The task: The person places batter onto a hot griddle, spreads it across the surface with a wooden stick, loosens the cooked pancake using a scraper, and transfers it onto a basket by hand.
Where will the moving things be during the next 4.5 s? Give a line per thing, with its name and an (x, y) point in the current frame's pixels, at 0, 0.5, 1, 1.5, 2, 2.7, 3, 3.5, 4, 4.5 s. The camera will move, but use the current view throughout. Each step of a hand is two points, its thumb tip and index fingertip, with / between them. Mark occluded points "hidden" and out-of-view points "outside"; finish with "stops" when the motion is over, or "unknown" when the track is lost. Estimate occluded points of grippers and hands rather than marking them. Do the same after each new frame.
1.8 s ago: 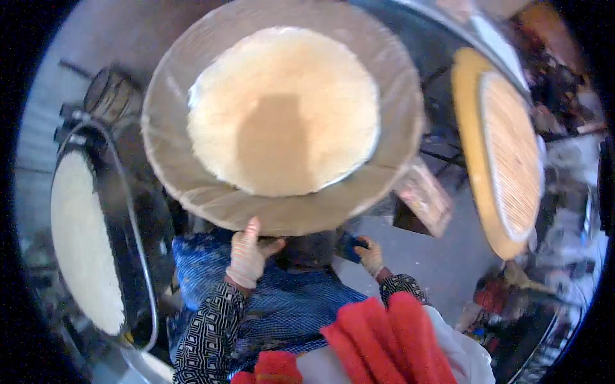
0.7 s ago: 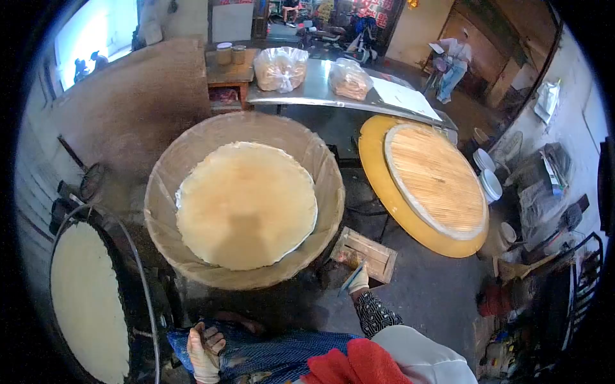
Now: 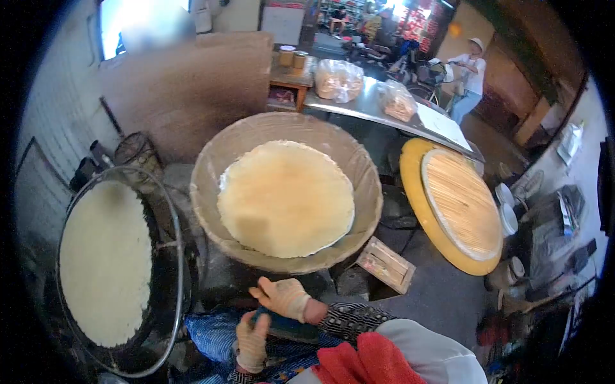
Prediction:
blue scraper: (286, 324) (197, 280) (176, 319) (162, 276) (188, 298) (159, 301) (161, 297) (154, 305) (152, 306) (148, 310)
left hand: (267, 322)/(260, 316) (246, 339)/(243, 335) (141, 372)/(128, 360) (136, 371)/(133, 372) (245, 339)/(230, 327) outside (120, 374)/(107, 362) (197, 325)/(194, 326) (193, 367)/(167, 364) (186, 375)/(165, 373)
right hand: (257, 295)/(265, 288) (197, 267)/(196, 269) (177, 307)/(175, 306) (172, 287)/(164, 278) (190, 288)/(184, 288) (158, 292)/(156, 293) (164, 298)/(162, 285) (156, 296)/(150, 296) (152, 296)/(150, 296) (149, 299)/(146, 299)

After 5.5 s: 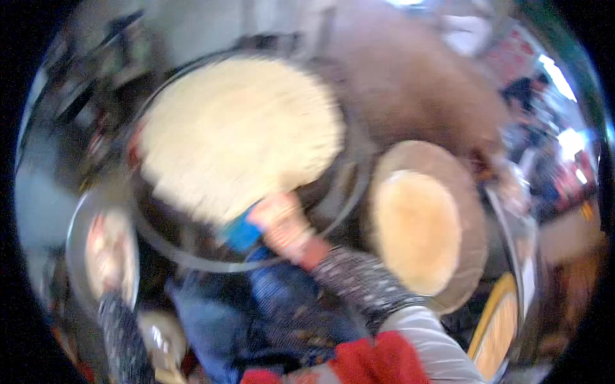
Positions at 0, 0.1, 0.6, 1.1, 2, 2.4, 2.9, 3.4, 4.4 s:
blue scraper: (244, 230) (236, 228) (212, 220) (190, 202) (191, 194) (188, 196) (175, 161) (182, 150) (185, 136)
large thin pancake with ragged edges: (240, 134) (240, 134) (240, 134) (240, 134) (240, 134) (240, 134) (237, 110) (258, 111) (260, 99)
left hand: (118, 234)/(101, 213) (112, 229)/(103, 206) (186, 255)/(182, 260) (231, 306)/(210, 282) (175, 279)/(159, 260) (252, 269)/(236, 261) (220, 303)/(200, 282) (181, 300)/(163, 284) (241, 324)/(223, 300)
right hand: (265, 219)/(264, 219) (249, 226)/(245, 220) (236, 221)/(235, 217) (219, 201)/(210, 191) (212, 199)/(208, 188) (212, 200)/(207, 188) (203, 164)/(200, 153) (209, 153)/(211, 150) (210, 147)/(209, 136)

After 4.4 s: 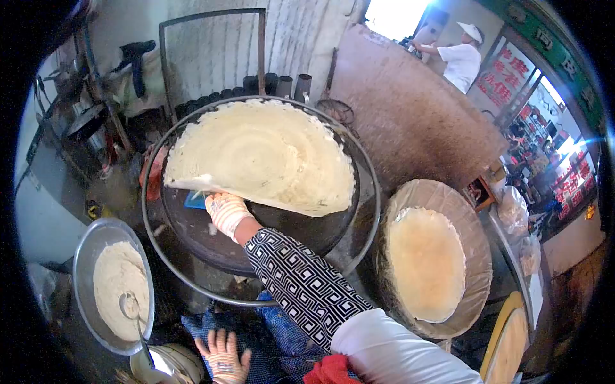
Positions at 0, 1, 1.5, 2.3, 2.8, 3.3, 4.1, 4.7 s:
blue scraper: (198, 200) (332, 303) (381, 329) (428, 349) stops
large thin pancake with ragged edges: (259, 156) (264, 156) (243, 182) (243, 182) (243, 182) (243, 182) (237, 193) (236, 183)
round rotating griddle with metal ring: (259, 190) (259, 190) (259, 190) (259, 190) (259, 190) (242, 201) stops
left hand: (247, 353)/(232, 333) (251, 351)/(236, 337) (244, 340)/(228, 327) (235, 341)/(223, 330) (229, 327)/(215, 312) (221, 301)/(213, 296) (174, 273)/(166, 265) (236, 292)/(215, 272)
right hand: (218, 205)/(216, 195) (281, 188)/(282, 176) (383, 338)/(386, 332) (418, 354)/(427, 348) (401, 351)/(410, 342) (330, 307)/(332, 294) (240, 275)/(237, 252) (274, 236)/(267, 229)

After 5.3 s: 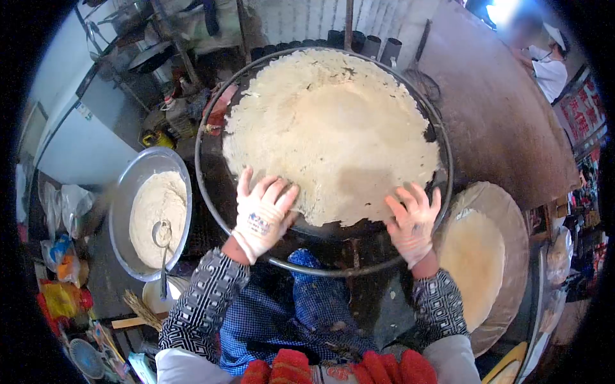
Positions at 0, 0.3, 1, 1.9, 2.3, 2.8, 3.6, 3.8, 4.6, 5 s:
blue scraper: (440, 370) (440, 370) (440, 370) (318, 251) (302, 190) (399, 182) (438, 373) (437, 378) stops
large thin pancake with ragged edges: (329, 136) (337, 139) (337, 139) (337, 139) (317, 122) (326, 116) (384, 152) (363, 140) (388, 192) (544, 258)
round rotating griddle with metal ring: (327, 152) (334, 160) (315, 146) (329, 144) (329, 144) (329, 144) (329, 144) (329, 144) (319, 146) (328, 144)
left hand: (291, 214)/(297, 188) (259, 240)/(257, 223) (314, 285)/(300, 275) (239, 311)/(228, 296) (239, 305)/(229, 289) (246, 303)/(235, 285) (331, 204)/(334, 178) (309, 184)/(301, 153) (266, 260)/(259, 247) (291, 275)/(277, 258)
right hand: (392, 217)/(391, 199) (398, 287)/(405, 276) (417, 369)/(437, 373) (345, 250)/(338, 236) (330, 194)/(328, 178) (403, 193)/(405, 174) (429, 377)/(440, 380) (422, 371)/(431, 370) (465, 235)/(460, 231) (596, 230)/(597, 235)

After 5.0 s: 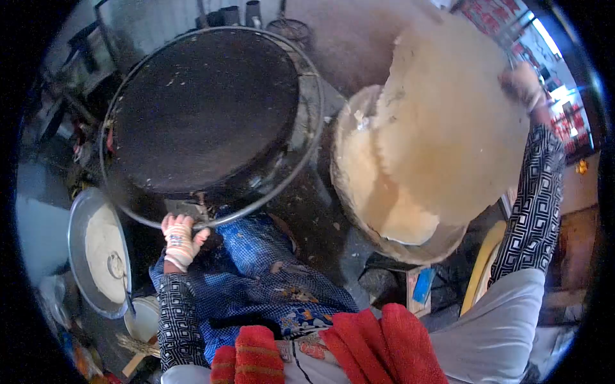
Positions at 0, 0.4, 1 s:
large thin pancake with ragged edges: (452, 123) (411, 166) (397, 178)
left hand: (209, 232)/(192, 223) (183, 236)/(171, 221) (181, 235)/(173, 223)
right hand: (500, 75)/(506, 79) (377, 175)/(378, 171) (360, 208)/(361, 207)

